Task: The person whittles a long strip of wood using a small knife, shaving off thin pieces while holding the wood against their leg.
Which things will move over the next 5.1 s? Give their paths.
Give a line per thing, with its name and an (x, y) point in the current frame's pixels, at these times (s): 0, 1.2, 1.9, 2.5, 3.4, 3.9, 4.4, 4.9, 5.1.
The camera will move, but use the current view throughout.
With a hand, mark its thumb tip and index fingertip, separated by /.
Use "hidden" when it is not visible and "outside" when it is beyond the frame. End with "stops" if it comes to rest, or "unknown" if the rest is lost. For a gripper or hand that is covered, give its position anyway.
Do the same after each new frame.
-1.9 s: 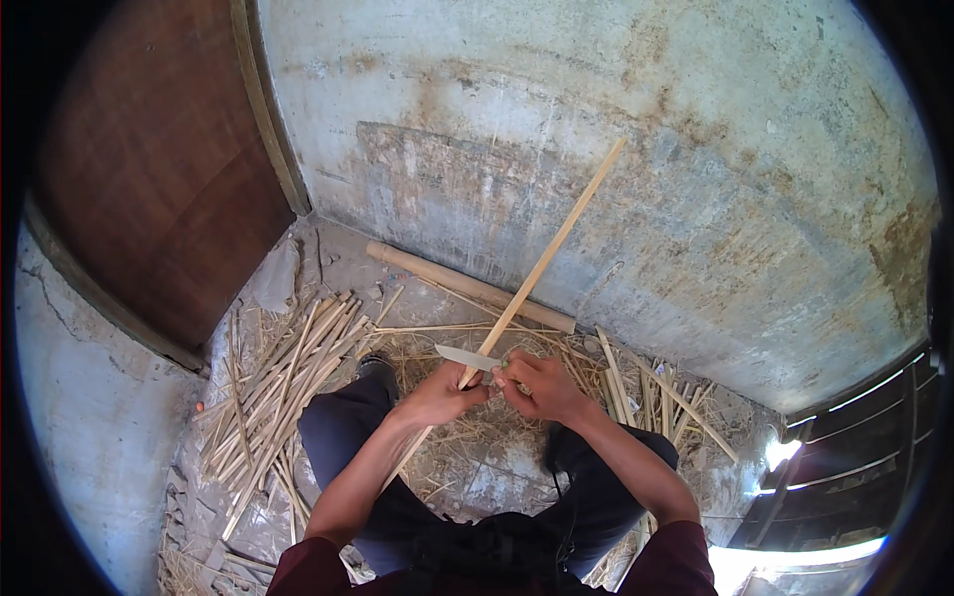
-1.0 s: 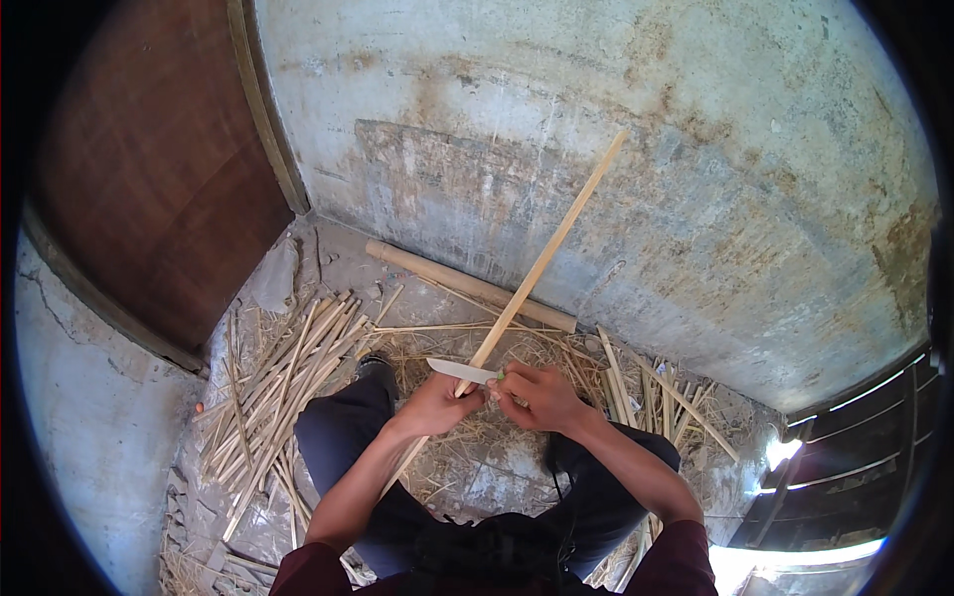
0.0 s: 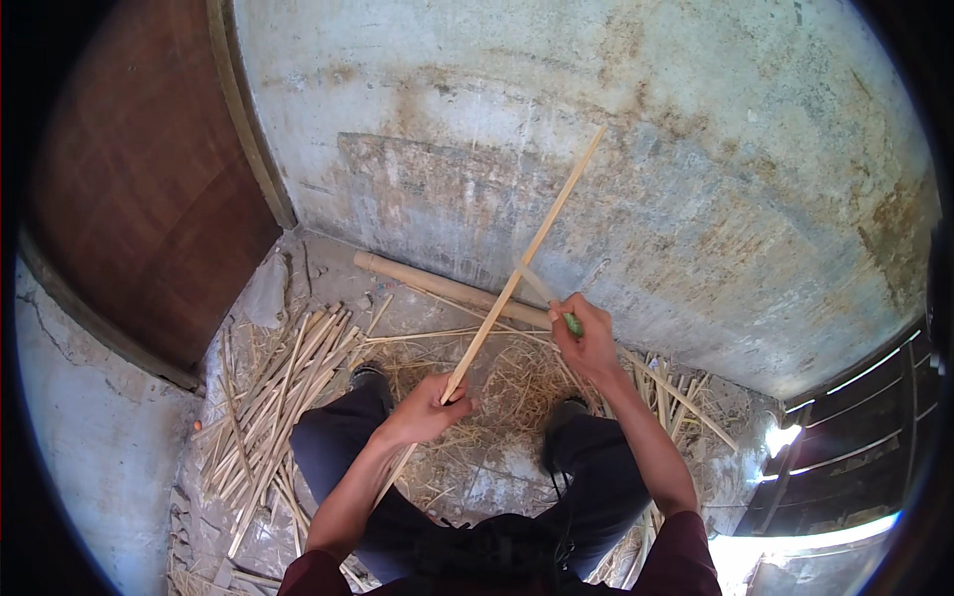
long bamboo strip: (492, 317) (497, 323) (499, 321) (496, 320) (492, 331) stops
small knife with green handle: (555, 302) (480, 376) (488, 372) (491, 365) (522, 340) (493, 365) (484, 371) (487, 365) (495, 359)
left hand: (477, 406)/(447, 402) (482, 403)/(480, 400) (485, 402)/(478, 398) (486, 400)/(459, 399) (477, 395)/(475, 397) (475, 391)/(478, 386) (472, 392)/(472, 387) stops
right hand: (546, 324)/(550, 323) (490, 393)/(491, 392) (497, 386)/(498, 385) (501, 380)/(505, 381) (526, 356)/(530, 350) (500, 383)/(507, 377) (491, 387)/(497, 382) (496, 379)/(497, 376) (503, 373)/(503, 369)

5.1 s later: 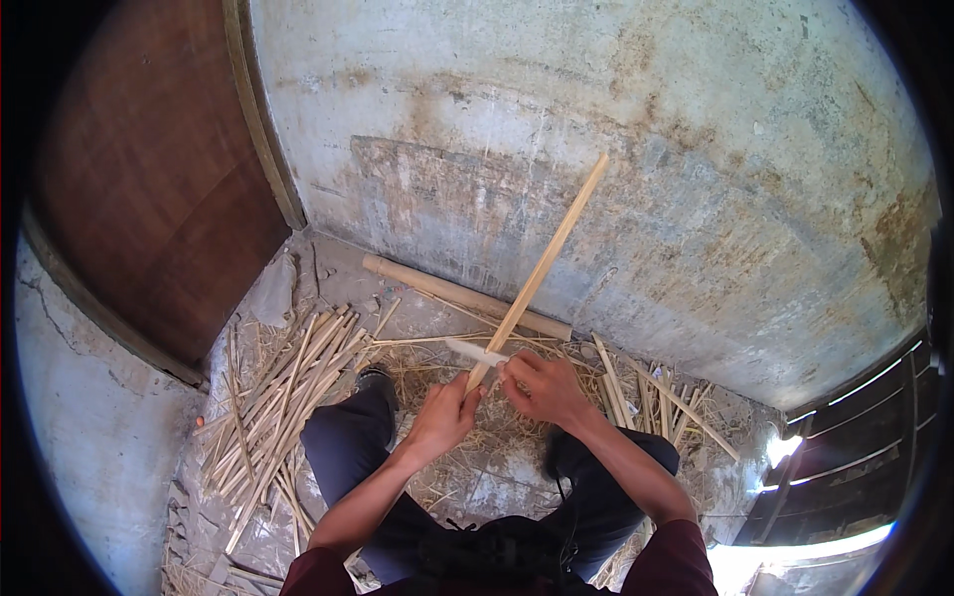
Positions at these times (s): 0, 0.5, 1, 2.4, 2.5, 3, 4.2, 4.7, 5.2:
long bamboo strip: (499, 338) (502, 338) (496, 342) (505, 388) (501, 392) (459, 374) (502, 326) stops
small knife with green handle: (502, 362) (511, 354) (536, 328) (597, 295) (612, 281) hidden (523, 342) (508, 356) (506, 362)
left hand: (480, 390)/(472, 390) (481, 389)/(473, 390) (476, 395)/(468, 397) (468, 455)/(456, 452) (459, 466)/(449, 460) (437, 440)/(430, 447) (480, 392)/(466, 397) (488, 406)/(470, 399) (490, 405)/(471, 402)
right hand: (510, 376)/(511, 372) (518, 368)/(519, 365) (543, 341)/(546, 341) (595, 306)/(600, 304) (616, 288)/(619, 286) (608, 325)/(612, 323) (530, 361)/(531, 340) (515, 374)/(517, 354) (515, 376)/(516, 356)

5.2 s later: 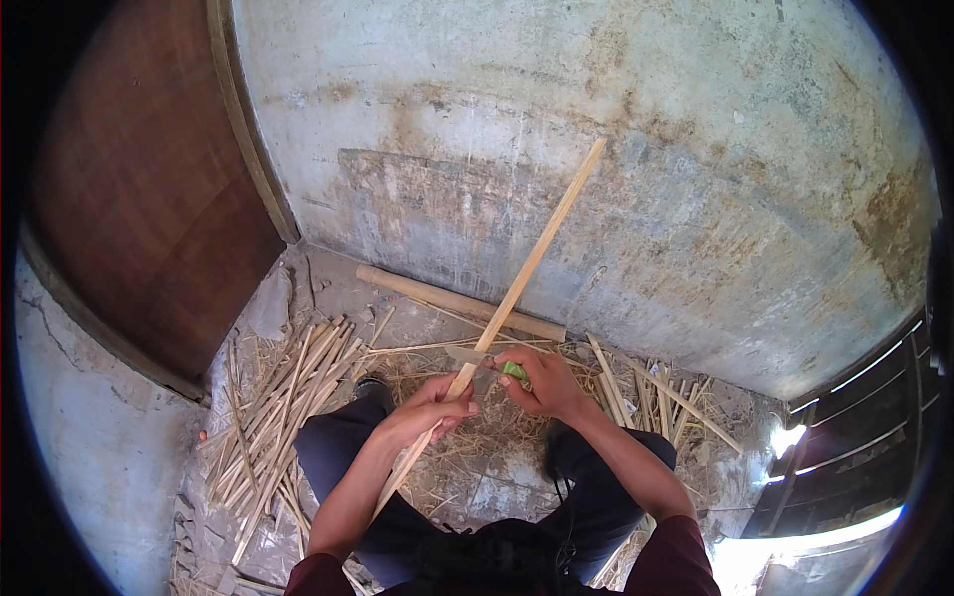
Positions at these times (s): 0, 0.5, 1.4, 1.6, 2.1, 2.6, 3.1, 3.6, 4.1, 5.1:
small knife with green handle: (493, 364) (497, 358) (530, 351) (527, 349) (531, 350) (532, 348) (502, 358) (473, 381) (473, 376) (526, 322)
left hand: (479, 407)/(460, 405) (482, 400)/(467, 403) (473, 386)/(464, 390) (471, 386)/(462, 384) (470, 385)/(462, 385) (468, 385)/(462, 382) (477, 389)/(466, 394) (482, 402)/(477, 403) (477, 400)/(460, 408) (469, 404)/(447, 406)
right hand: (503, 378)/(503, 358) (506, 376)/(505, 356) (540, 360)/(535, 352) (541, 360)/(534, 353) (547, 361)/(539, 352) (546, 360)/(538, 352) (512, 377)/(508, 362) (491, 399)/(478, 382) (492, 396)/(479, 382) (537, 337)/(528, 325)

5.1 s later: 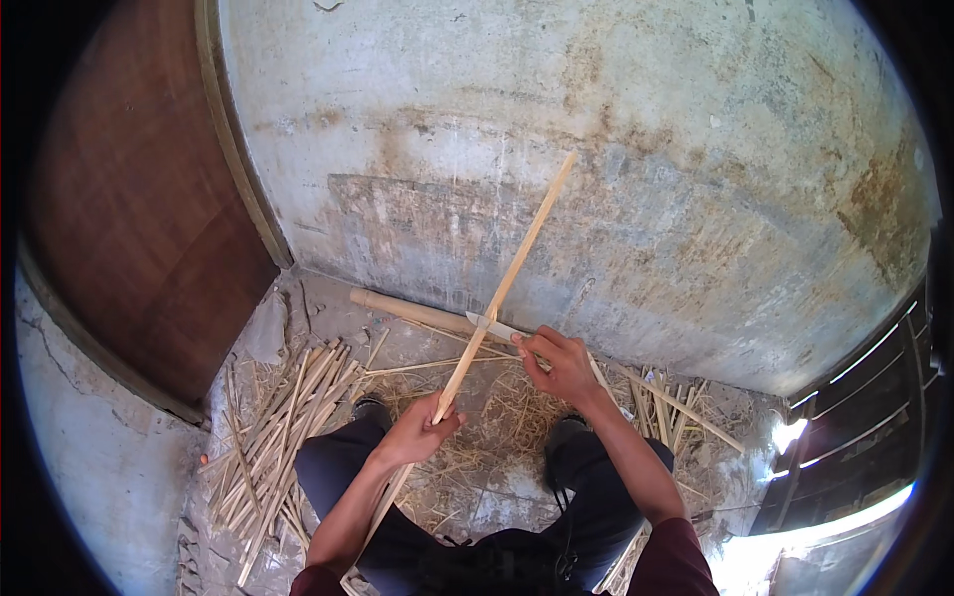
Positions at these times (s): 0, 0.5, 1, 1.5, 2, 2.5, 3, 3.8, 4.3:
long bamboo strip: (467, 359) (465, 361) (490, 369) (492, 375) (490, 412) (476, 423) (458, 393) (486, 376) (478, 373)
small knife with green handle: (514, 337) (508, 351) (519, 355) (515, 351) (573, 303) (605, 298) (554, 332) (520, 357) (525, 351)
left hand: (464, 418)/(442, 421) (460, 434)/(435, 435) (474, 435)/(457, 437) (477, 437)/(463, 437) (464, 476)/(459, 471) (445, 500)/(436, 498) (453, 462)/(436, 473) (468, 437)/(462, 438) (450, 424)/(457, 430)
right hand: (526, 351)/(517, 340) (519, 367)/(510, 356) (534, 362)/(530, 345) (534, 356)/(532, 342) (585, 313)/(583, 311) (609, 310)/(608, 309) (555, 335)/(554, 334) (536, 364)/(522, 349) (540, 359)/(528, 344)

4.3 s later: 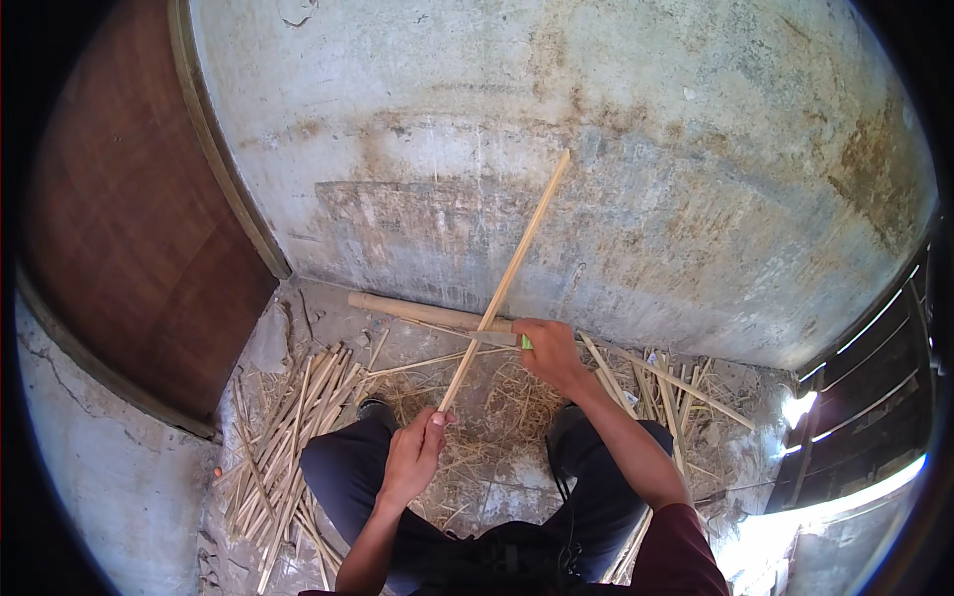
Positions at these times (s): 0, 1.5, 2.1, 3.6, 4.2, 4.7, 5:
long bamboo strip: (465, 364) (471, 361) (481, 364) (474, 440) (444, 435) (406, 441) (377, 422)
small knife with green handle: (513, 340) (479, 379) (526, 319) (601, 285) (589, 285) (518, 344) (522, 337)
left hand: (440, 415)/(449, 422) (458, 412)/(446, 396) (462, 424)/(454, 413) (445, 490)/(439, 482) (421, 472)/(415, 466) (399, 454)/(392, 450) (372, 426)/(363, 426)
right hand: (528, 347)/(515, 333) (493, 376)/(495, 364) (529, 326)/(530, 319) (604, 293)/(604, 288) (592, 293)/(582, 283) (525, 350)/(514, 349) (518, 353)/(515, 361)

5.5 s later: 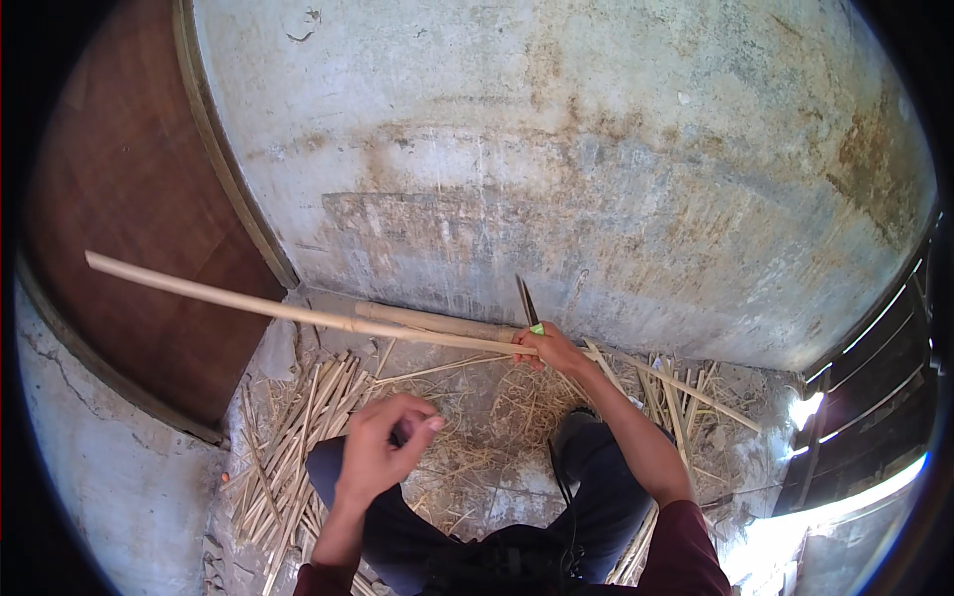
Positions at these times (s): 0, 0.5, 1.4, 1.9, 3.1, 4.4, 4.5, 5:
long bamboo strip: (358, 325) (361, 201) (364, 202) (439, 201) (603, 227) (587, 242) (570, 249) (553, 277)
small knife with green handle: (532, 317) (537, 317) (552, 321) (548, 329) (563, 325) (616, 274) (604, 276) (572, 287)
left hand: (431, 423)/(419, 408) (495, 346)/(480, 313) (427, 357)/(441, 368) (438, 369)/(446, 384) (499, 418)/(491, 439) (481, 414)/(471, 433) (478, 411)/(468, 430) (471, 396)/(475, 409)
right hand: (519, 342)/(513, 356) (514, 339)/(501, 350) (542, 316)/(530, 320) (547, 326)/(543, 322) (563, 307)/(570, 307) (595, 276)/(585, 269) (581, 281)/(565, 270) (538, 297)/(528, 295)

